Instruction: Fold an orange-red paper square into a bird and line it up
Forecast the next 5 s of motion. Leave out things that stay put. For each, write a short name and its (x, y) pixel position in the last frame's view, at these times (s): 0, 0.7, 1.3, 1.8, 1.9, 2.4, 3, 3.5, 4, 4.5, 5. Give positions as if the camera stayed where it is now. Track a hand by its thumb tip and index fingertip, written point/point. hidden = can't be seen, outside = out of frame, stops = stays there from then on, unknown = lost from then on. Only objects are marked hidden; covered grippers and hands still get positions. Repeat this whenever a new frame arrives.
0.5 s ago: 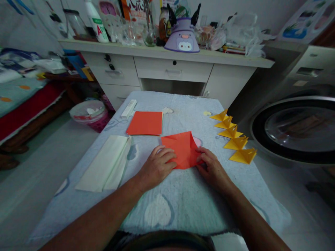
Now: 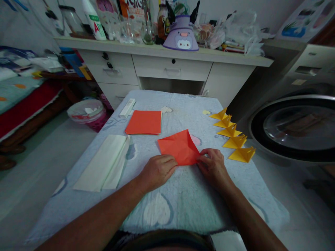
left hand: (176, 166)/(178, 167) (179, 170)/(176, 172) (174, 163)/(173, 165) (173, 162)/(171, 165) (172, 163)/(171, 165) (172, 161)/(174, 163) (172, 164)/(176, 160) (172, 164)/(175, 158) (172, 164)/(174, 158) (172, 167)/(176, 159) (179, 176)/(180, 161)
right hand: (199, 161)/(195, 160) (198, 167)/(193, 167) (200, 164)/(196, 163) stops

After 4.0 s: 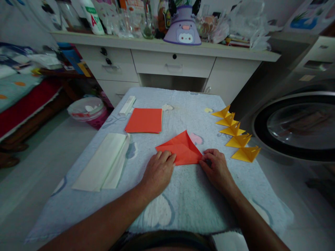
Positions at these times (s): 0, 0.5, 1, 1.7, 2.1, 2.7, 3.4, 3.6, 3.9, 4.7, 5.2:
left hand: (173, 163)/(176, 158) (174, 167)/(178, 158) (180, 175)/(181, 161) (185, 183)/(182, 163) (185, 183)/(182, 162) (185, 181)/(186, 164) (188, 187)/(190, 167) (189, 187)/(190, 166) (194, 191)/(194, 165) stops

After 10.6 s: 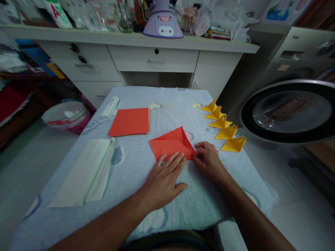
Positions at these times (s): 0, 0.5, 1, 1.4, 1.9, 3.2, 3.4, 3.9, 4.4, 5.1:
right hand: (195, 157)/(195, 159) (197, 158)/(196, 156) (210, 157)/(202, 150) (196, 151)/(196, 152) (194, 157)/(183, 150) (171, 180)/(171, 158) (174, 180)/(174, 158) (194, 178)/(195, 155) (203, 167)/(203, 155) (173, 157)/(171, 145)

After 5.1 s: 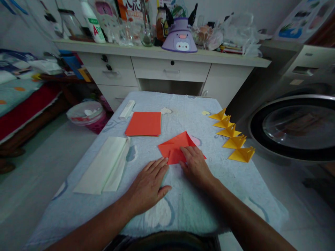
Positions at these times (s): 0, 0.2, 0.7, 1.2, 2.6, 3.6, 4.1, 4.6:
partly folded orange-red paper: (180, 149) (182, 147) (177, 150) (171, 144) (175, 148) stops
left hand: (168, 186)/(170, 168) (162, 171)/(163, 154) (164, 151)/(169, 147) (162, 150)/(163, 142) (156, 161)/(170, 153) (174, 168)/(174, 170) (171, 161)/(171, 163) (168, 158)/(165, 163)
right hand: (181, 161)/(179, 149) (184, 161)/(178, 156) (186, 163)/(183, 166) (190, 162)/(186, 157) (194, 160)/(187, 159) (194, 163)/(189, 162) (195, 162)/(193, 163) (195, 160)/(194, 163)

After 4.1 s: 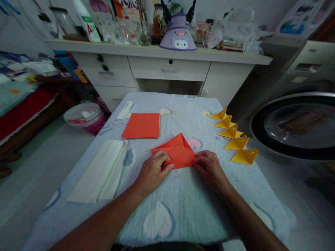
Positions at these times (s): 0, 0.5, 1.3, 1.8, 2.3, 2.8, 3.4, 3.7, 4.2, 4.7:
left hand: (171, 164)/(171, 166) (167, 161)/(164, 166) (166, 160)/(164, 163) (166, 159)/(166, 156) (172, 171)/(175, 165) (173, 175)/(178, 164) (180, 178)/(179, 165) (182, 180)/(180, 164) (182, 180)/(180, 164) (183, 180)/(183, 165)

